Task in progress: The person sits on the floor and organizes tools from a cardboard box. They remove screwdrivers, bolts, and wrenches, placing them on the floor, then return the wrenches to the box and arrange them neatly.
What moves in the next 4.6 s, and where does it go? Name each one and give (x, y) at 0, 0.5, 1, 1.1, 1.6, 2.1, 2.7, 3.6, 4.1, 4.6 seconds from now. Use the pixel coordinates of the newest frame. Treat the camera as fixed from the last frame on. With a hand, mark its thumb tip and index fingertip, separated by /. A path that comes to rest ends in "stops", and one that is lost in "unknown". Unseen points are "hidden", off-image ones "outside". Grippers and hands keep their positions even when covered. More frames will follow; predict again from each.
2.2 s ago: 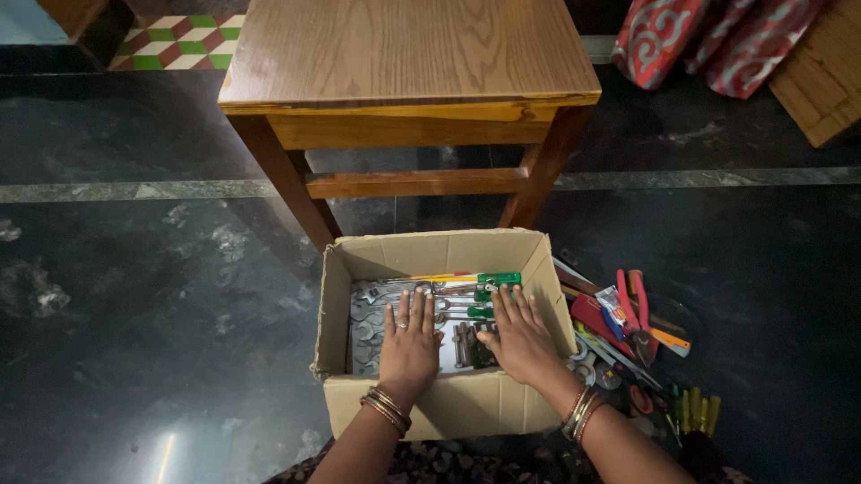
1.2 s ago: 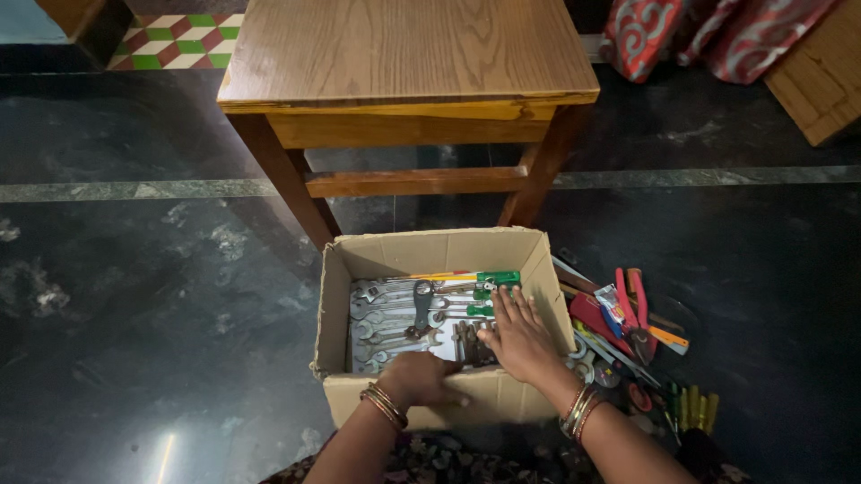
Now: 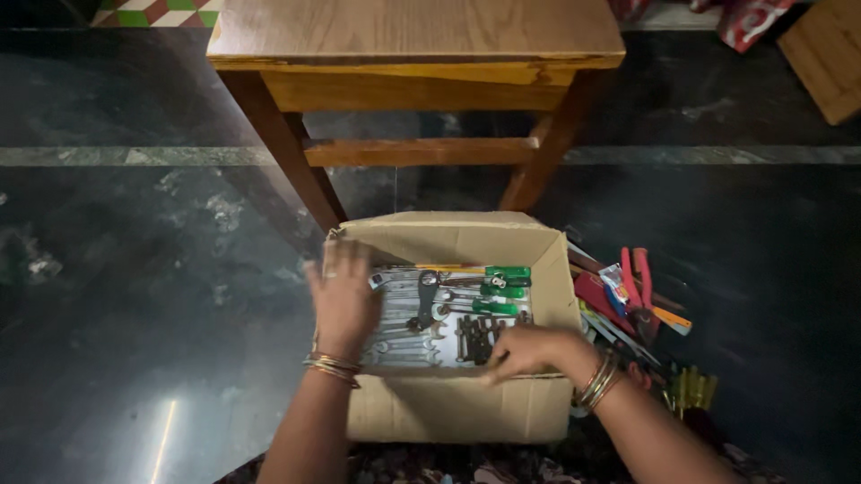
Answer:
flat black wrench: (426, 298) (420, 307) (422, 305) (426, 290) (630, 287) (624, 323) stops
small rusty wrench: (420, 324) (420, 324) (420, 324) (420, 324) (420, 324) (420, 324) (415, 318) (629, 317) hidden hidden
left hand: (379, 294)/(364, 244) (329, 309)/(315, 281) (328, 307)/(311, 273) (329, 310)/(310, 269) (305, 361)/(294, 303) (328, 348)/(318, 277) stops
right hand: (490, 388)/(498, 370) (435, 313)/(414, 291) (432, 306)/(420, 300) (429, 298)/(427, 283) (617, 284)/(630, 287) (495, 287)/(492, 284) (418, 325)/(414, 322) (633, 318)/(635, 315) (492, 263)/(491, 259) (474, 299)/(467, 292)

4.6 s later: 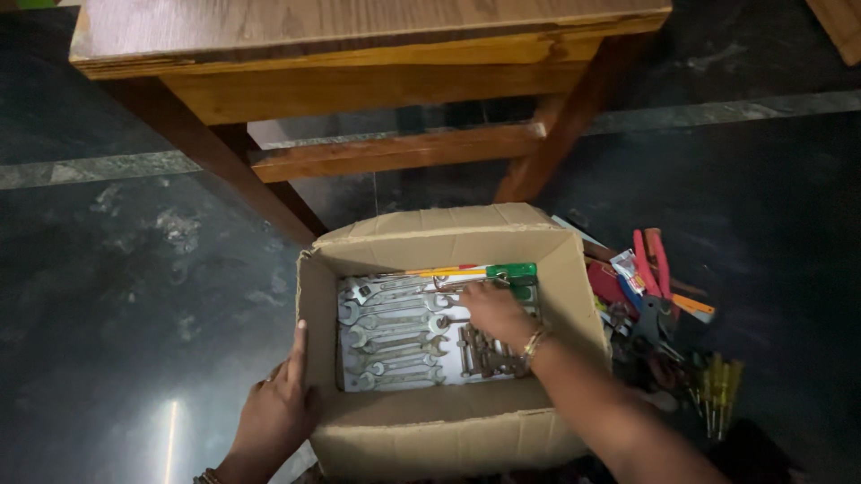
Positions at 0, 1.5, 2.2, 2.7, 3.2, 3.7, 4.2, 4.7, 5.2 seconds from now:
bunch of green-handled screwdrivers: hidden (493, 307) (490, 308) (492, 320) (513, 385) (722, 400) outside (716, 385) (695, 376)
dark-handled flat screwdriver: (464, 285) (464, 285) (468, 302) (457, 293) (465, 336) (715, 315) (780, 330) (709, 304) (706, 339)
left hand: (311, 395)/(296, 320) (311, 396)/(294, 322) (306, 399)/(295, 325) (316, 396)/(308, 311) (471, 354)/(478, 322) (665, 338)/(657, 307) (735, 322)/(732, 310) (689, 310)/(676, 307) (689, 334)/(685, 332)
right hand: (476, 309)/(468, 302) (502, 304)/(497, 303) (500, 314)/(501, 303) (488, 327)/(492, 318) (512, 382)/(497, 376) (718, 384)/(665, 360) outside/(811, 393) (697, 382)/(689, 372) (712, 349)/(696, 339)

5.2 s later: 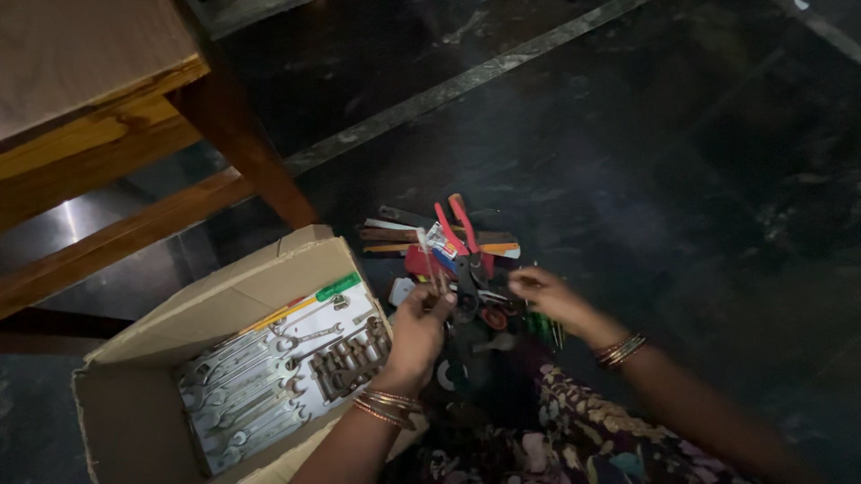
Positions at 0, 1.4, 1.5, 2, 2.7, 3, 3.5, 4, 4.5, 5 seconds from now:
dark-handled flat screwdriver: (441, 302) (436, 325) (440, 325) (453, 307) hidden hidden hidden hidden hidden hidden
long yellow-and-green screwdriver and pencil: (299, 304) (299, 304) (299, 304) (299, 304) (299, 304) (299, 304) (290, 311) (268, 324) (268, 337) (288, 362)
left hand: (452, 296)/(452, 296) (421, 303)/(422, 301) (415, 300)/(422, 298) (429, 300)/(432, 290) (253, 341)/(239, 326) (272, 348)/(270, 319) (274, 345)/(274, 325) (228, 348)/(229, 346) (241, 349)/(242, 349) (238, 363)/(245, 345)
right hand: (520, 289)/(511, 284) (557, 290)/(558, 294) (553, 301)/(552, 301) (471, 328)/(464, 325) (550, 313)/(550, 306) (538, 305)/(536, 293) (309, 348)/(299, 339) (300, 316)/(299, 308) (289, 328)/(287, 322) (294, 350)/(303, 367)

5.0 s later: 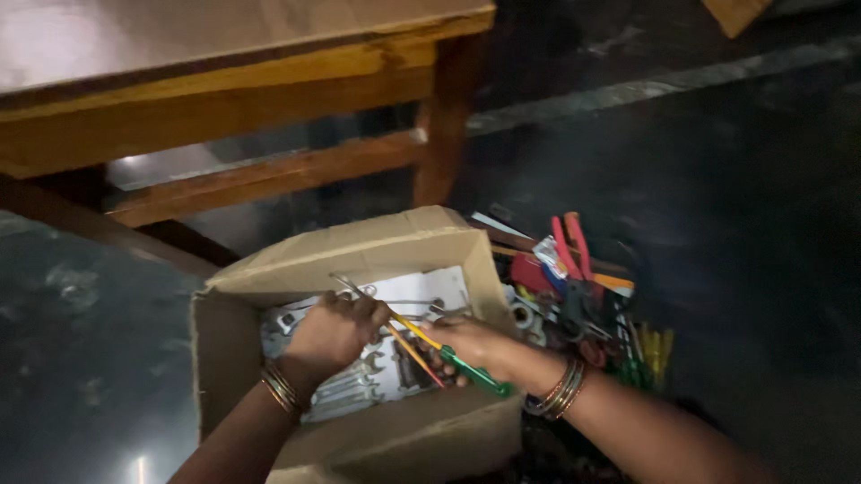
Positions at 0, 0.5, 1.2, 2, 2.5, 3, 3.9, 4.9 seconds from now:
long yellow-and-green screwdriver and pencil: (422, 339) (567, 292) (641, 300) (632, 309) stops
bunch of small metal wrenches: (402, 314) (402, 314) (402, 314) (402, 314) (393, 311) (391, 304) (391, 323) (646, 323)
left hand: (367, 326)/(374, 309) (480, 350)/(524, 298) (479, 353)/(487, 322) (295, 339)/(303, 328) (343, 351)/(342, 335) (352, 355)/(350, 342) (353, 369)/(353, 338) (358, 388)/(352, 331)
right hand: (424, 327)/(423, 346) (562, 330)/(563, 319) (641, 330)/(648, 327) (461, 271)/(452, 262) (409, 314)/(411, 311) (408, 301)/(404, 300) (399, 325)/(405, 321) (629, 323)/(632, 327)

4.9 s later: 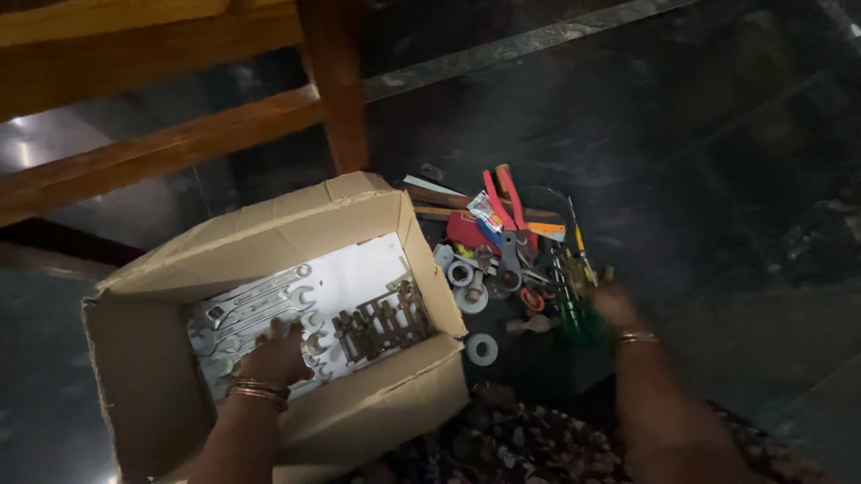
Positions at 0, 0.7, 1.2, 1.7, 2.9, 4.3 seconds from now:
dark hex key: (377, 301) (377, 301) (384, 301) (375, 278) (516, 157) hidden
left hand: (311, 378)/(301, 320) (322, 344)/(318, 329) (329, 353)/(335, 330) (323, 357)/(335, 331) (318, 356)/(324, 327) (344, 339)/(349, 322)
right hand: (579, 281)/(583, 285) (520, 188)/(520, 181) (370, 287)/(376, 290) (364, 274)/(361, 274) (501, 180)/(504, 173) (484, 179)/(484, 171)

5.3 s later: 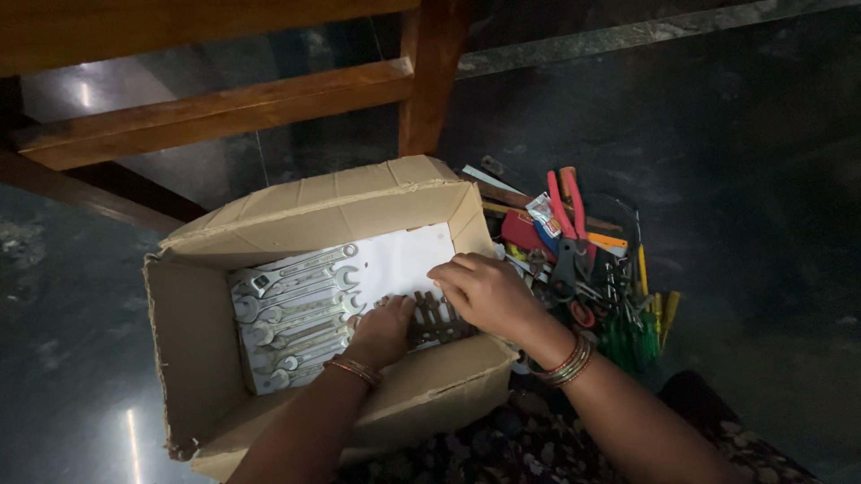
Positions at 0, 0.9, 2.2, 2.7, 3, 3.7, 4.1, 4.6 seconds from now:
bunch of rusty bolts: (425, 317) (425, 317) (425, 317) (396, 323) (399, 329) (398, 330) (400, 324) (539, 339)
left hand: (403, 330)/(410, 304) (370, 235)/(384, 220) (371, 314)/(382, 292) (385, 325)/(389, 299) (390, 316)/(383, 307) (386, 320)/(387, 310) (385, 310)/(389, 301) (520, 318)/(526, 306)
right hand: (440, 284)/(436, 278) (505, 222)/(497, 208) (417, 273)/(404, 275) (409, 294)/(404, 295) (406, 311)/(405, 300) (406, 322)/(404, 312) (404, 312)/(402, 301) (550, 312)/(548, 305)

